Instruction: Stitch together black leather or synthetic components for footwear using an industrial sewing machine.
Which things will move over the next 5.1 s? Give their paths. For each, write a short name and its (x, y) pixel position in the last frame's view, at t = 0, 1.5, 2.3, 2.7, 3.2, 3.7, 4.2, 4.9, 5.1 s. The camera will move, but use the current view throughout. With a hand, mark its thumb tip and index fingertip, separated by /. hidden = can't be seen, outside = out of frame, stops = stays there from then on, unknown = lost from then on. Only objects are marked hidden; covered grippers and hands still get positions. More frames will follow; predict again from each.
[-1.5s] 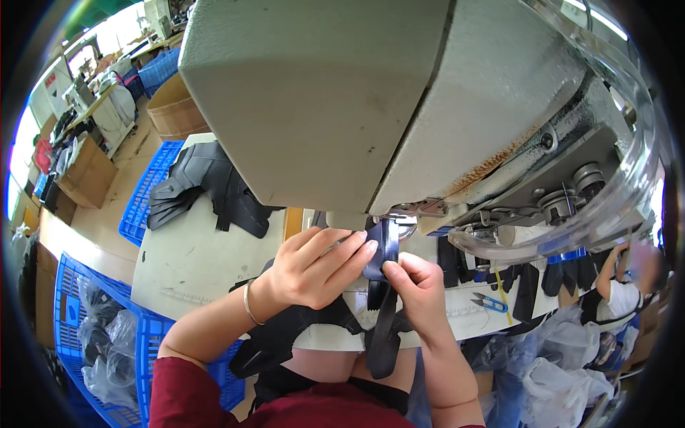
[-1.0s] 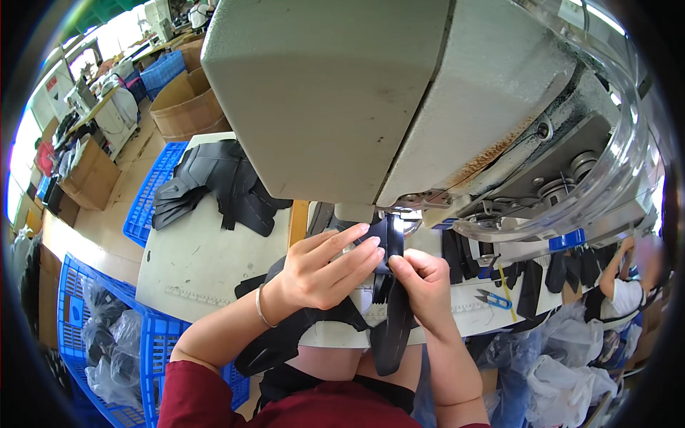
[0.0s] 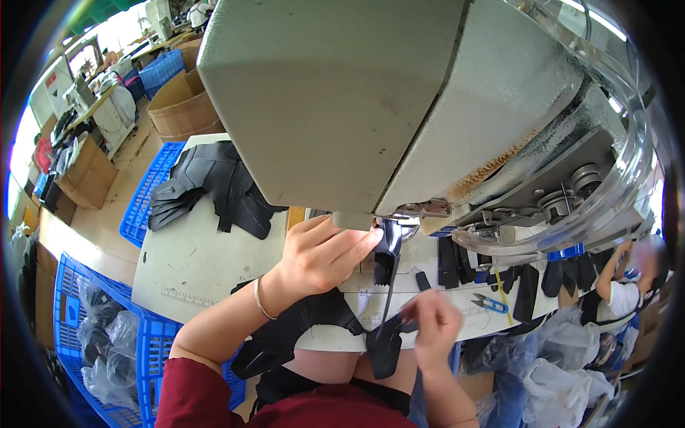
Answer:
black leather boot upper with zipper: (390, 244) (419, 259) (422, 258) (417, 259) (418, 257) (419, 258) (421, 251) (415, 237) (415, 239)
left hand: (352, 247)/(371, 233) (358, 248)/(374, 238) (364, 252)/(374, 234) (359, 259)/(374, 234) (361, 251)/(375, 238) (361, 252)/(375, 241) (355, 242)/(375, 229) (363, 233)/(374, 228) (359, 233)/(371, 229)
right hand: (414, 291)/(401, 301) (384, 264)/(377, 255) (388, 257)/(382, 251) (388, 263)/(375, 267) (389, 263)/(376, 270) (389, 261)/(379, 270) (389, 250)/(376, 263) (453, 226)/(447, 227) (435, 224)/(425, 222)

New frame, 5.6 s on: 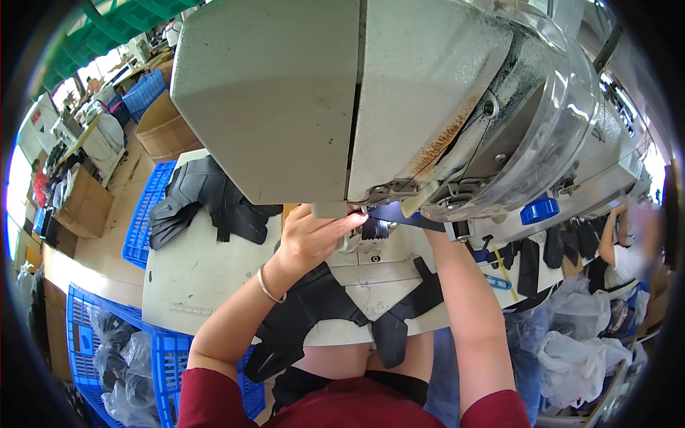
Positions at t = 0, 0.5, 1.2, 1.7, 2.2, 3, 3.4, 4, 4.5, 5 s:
black leather boot upper with zipper: (398, 217) (404, 233) (404, 240) (404, 240) (403, 241) (400, 242) (400, 242) (399, 238) stops
left hand: (343, 223)/(360, 216) (350, 241)/(372, 229) (351, 241)/(365, 224) (356, 241)/(369, 225) (360, 239)/(368, 225) (357, 243)/(367, 228) (359, 237)/(368, 225) (360, 239)/(366, 223) (358, 246)/(367, 230) (358, 248)/(368, 230)
right hand: (399, 188)/(382, 179) (399, 202)/(394, 189) (423, 243)/(407, 228) (425, 248)/(415, 232) (640, 214)/(638, 207) (642, 221)/(641, 214) (641, 206)/(641, 200) (592, 239)/(599, 222) (423, 237)/(413, 221) (426, 241)/(414, 229)

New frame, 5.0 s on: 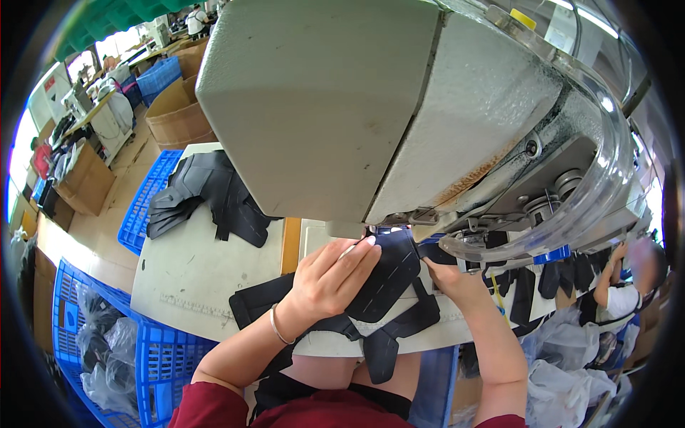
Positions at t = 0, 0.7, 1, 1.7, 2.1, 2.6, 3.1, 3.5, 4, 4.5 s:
black leather boot upper with zipper: (400, 257) (395, 259) (395, 258) (386, 257) (389, 250) (392, 291) (396, 291) (398, 299) (383, 293) (376, 289)
left hand: (361, 264)/(373, 248) (363, 257)/(373, 239) (364, 259)/(375, 240) (357, 260)/(371, 237) (368, 270)/(369, 264) (371, 279)/(397, 272) (386, 271)/(405, 263) (372, 270)/(389, 262) (388, 265)/(400, 264) (345, 266)/(361, 250)
right hand: (427, 263)/(417, 250) (429, 253)/(425, 230) (422, 255)/(414, 240) (431, 267)/(427, 253) (472, 252)/(467, 237) (390, 340)/(381, 340) (388, 342)/(386, 335) (383, 345)/(392, 328) (436, 290)/(438, 278) (396, 251)/(405, 273)

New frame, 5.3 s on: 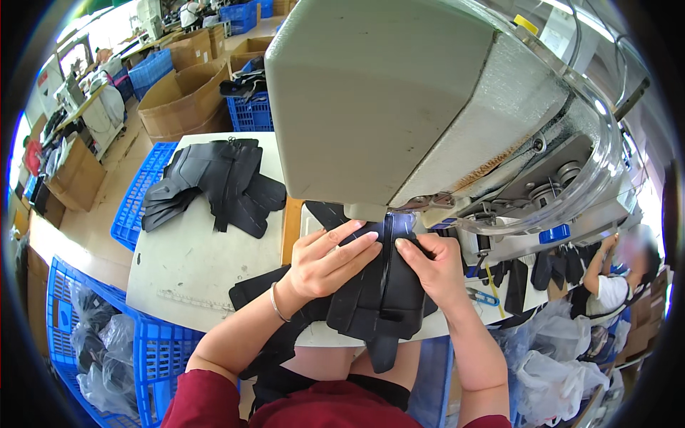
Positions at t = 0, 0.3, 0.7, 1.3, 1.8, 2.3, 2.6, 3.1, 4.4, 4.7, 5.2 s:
black leather boot upper with zipper: (379, 278) (379, 279) (383, 279) (385, 277) (386, 273) (388, 271) (387, 269) (378, 263) (395, 263) stops
left hand: (357, 251)/(373, 243) (361, 251)/(374, 244) (362, 253)/(374, 244) (358, 245)/(372, 231) (358, 244)/(372, 230) (357, 246)/(373, 229) (353, 246)/(371, 227) (364, 277)/(362, 233) (355, 254)/(369, 240) stops
right hand: (399, 241)/(412, 261) (398, 241)/(405, 260) (400, 238)/(414, 258) (400, 235)/(399, 229) (405, 237)/(405, 225) (403, 235)/(396, 220) (404, 226)/(396, 214) (370, 342)/(374, 341) (391, 291)/(386, 290) (391, 293)/(387, 293) (394, 296)/(394, 289)

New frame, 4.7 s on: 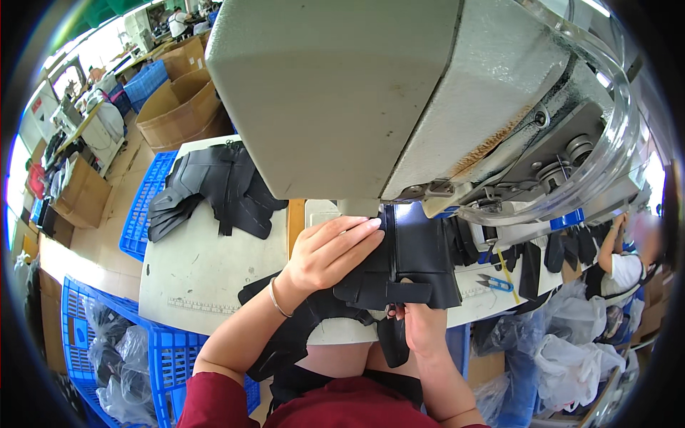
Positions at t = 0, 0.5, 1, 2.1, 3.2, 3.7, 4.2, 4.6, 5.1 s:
black leather boot upper with zipper: (402, 257) (404, 255) (406, 255) (404, 245) (405, 247) (407, 245) (405, 243) (403, 239) (401, 237)
left hand: (362, 243)/(374, 231) (361, 246)/(376, 233) (360, 244)/(375, 229) (352, 257)/(370, 229) (366, 256)/(379, 237) (365, 250)/(377, 232) stops
right hand: (400, 286)/(396, 286) (403, 289)/(403, 281) (401, 283)/(399, 276) (407, 262)/(405, 260) (409, 263)/(407, 259) (406, 260)/(404, 259) (402, 253)/(405, 246) (401, 250)/(401, 248) (399, 252)/(396, 248)

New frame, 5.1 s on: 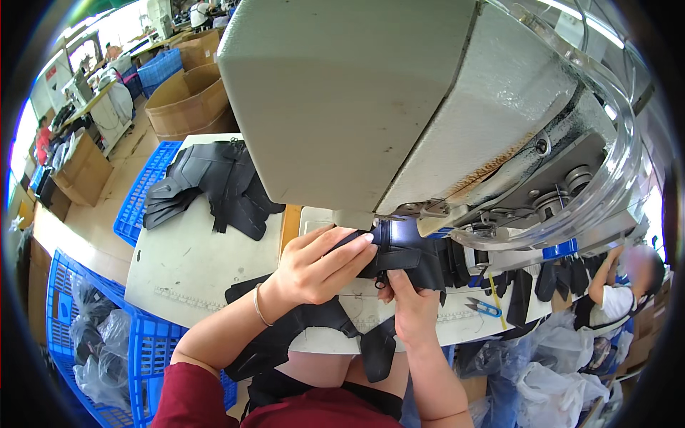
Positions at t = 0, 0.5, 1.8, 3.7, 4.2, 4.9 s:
black leather boot upper with zipper: (394, 253) (397, 247) (393, 233) (387, 226) (386, 225) (378, 224)
left hand: (352, 260)/(366, 245) (357, 249)/(366, 240) (358, 253)/(370, 241) (355, 243)/(369, 233) (354, 237)/(365, 226) (350, 230)/(358, 225)
right hand: (390, 268)/(388, 264) (392, 261)/(391, 258) (388, 255)/(389, 260) (399, 247)/(395, 242) (403, 243)/(399, 235) (398, 232)/(401, 224)

